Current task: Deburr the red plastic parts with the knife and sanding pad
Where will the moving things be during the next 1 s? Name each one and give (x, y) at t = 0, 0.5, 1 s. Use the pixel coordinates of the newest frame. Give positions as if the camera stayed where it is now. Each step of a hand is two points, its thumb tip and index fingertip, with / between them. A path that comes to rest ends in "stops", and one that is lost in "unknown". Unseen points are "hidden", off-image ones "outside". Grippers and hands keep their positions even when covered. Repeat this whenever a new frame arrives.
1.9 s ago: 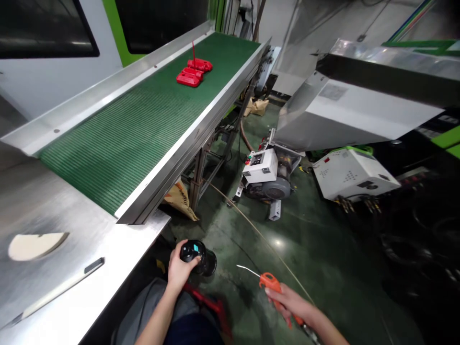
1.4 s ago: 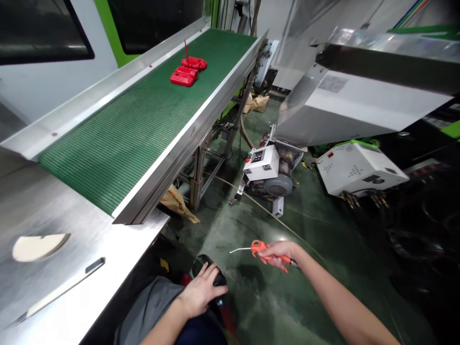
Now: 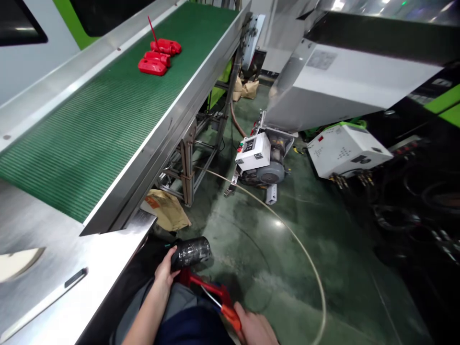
black bottle: (190, 253) (201, 262) (204, 269)
orange air blow gun: (231, 315) (280, 278) (279, 297)
left hand: (175, 248)/(175, 252) (186, 249)/(186, 249) (190, 254)/(190, 251)
right hand: (234, 331)/(232, 313) (267, 285)/(272, 296) (268, 306)/(281, 319)

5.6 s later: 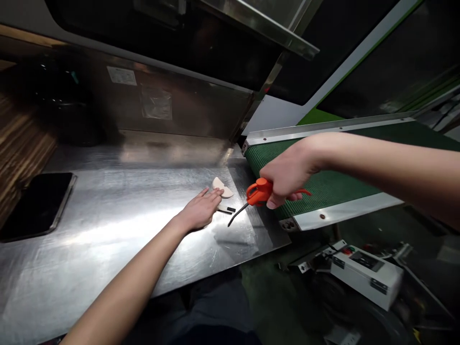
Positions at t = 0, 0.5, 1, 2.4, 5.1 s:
orange air blow gun: (260, 192) (272, 216) (291, 299) (298, 306) (285, 288)
right hand: (271, 148)/(273, 156) (281, 220)/(293, 209) (308, 327)/(301, 325) (296, 313)/(295, 314) (284, 285)/(278, 290)

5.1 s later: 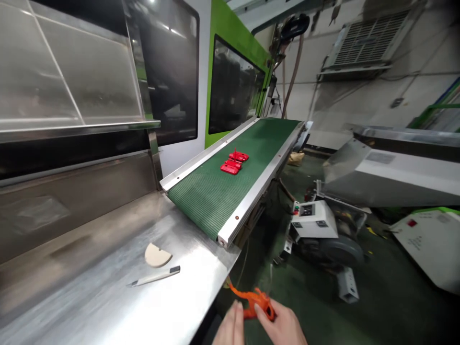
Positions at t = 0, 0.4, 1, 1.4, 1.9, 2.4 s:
orange air blow gun: (257, 305) (270, 336) outside outside (265, 344) outside
right hand: (253, 303)/(256, 312) (305, 296)/(291, 302) (312, 300)/(334, 328) (316, 292)/(332, 320) (307, 295)/(318, 319) (298, 294)/(302, 301)

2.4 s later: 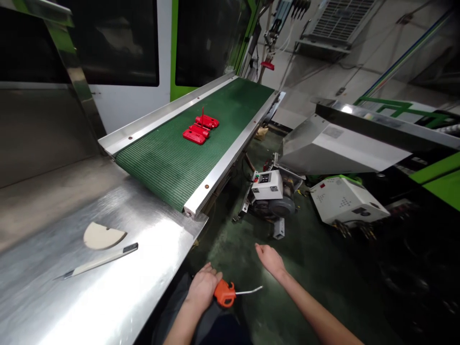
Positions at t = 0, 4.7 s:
red plastic part: (196, 134) (35, 220)
red plastic part: (207, 122) (105, 159)
thin red plastic sprue: (203, 115) (10, 180)
right hand: (252, 245)/(253, 250) (103, 179)/(70, 130)

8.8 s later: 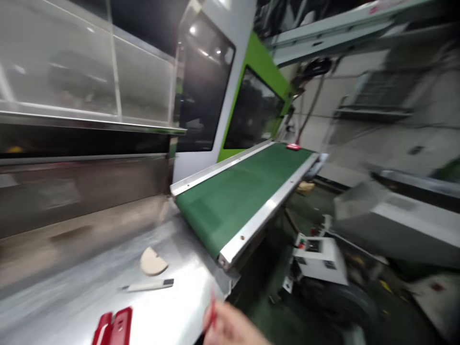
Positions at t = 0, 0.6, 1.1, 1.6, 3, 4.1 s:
slim utility knife: (149, 286) (149, 286) (149, 286) (149, 286) outside outside
right hand: (222, 303)/(218, 302) (319, 239)/(308, 247) outside outside outside outside

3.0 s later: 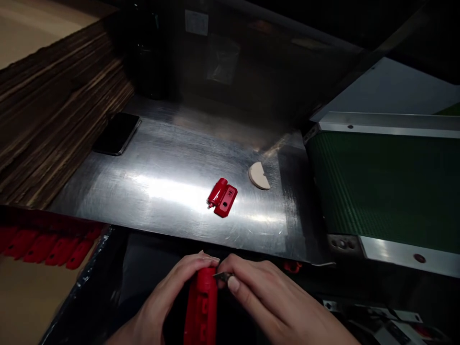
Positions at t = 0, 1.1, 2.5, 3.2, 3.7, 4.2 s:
slim utility knife: (224, 276) (222, 293) (218, 289) (238, 269) (269, 234) (256, 205)
red plastic part: (203, 307) (204, 325) (203, 319) (206, 292) (203, 285) (181, 240)
left hand: outside/(209, 264) outside/(206, 274) outside/(205, 269) (206, 314)/(216, 253) (209, 342)/(201, 243) (157, 255)/(181, 212)
right hand: (225, 279)/(220, 297) (221, 299)/(225, 315) (219, 284)/(216, 305) (214, 276)/(218, 275) (258, 231)/(257, 225) (258, 207)/(255, 200)

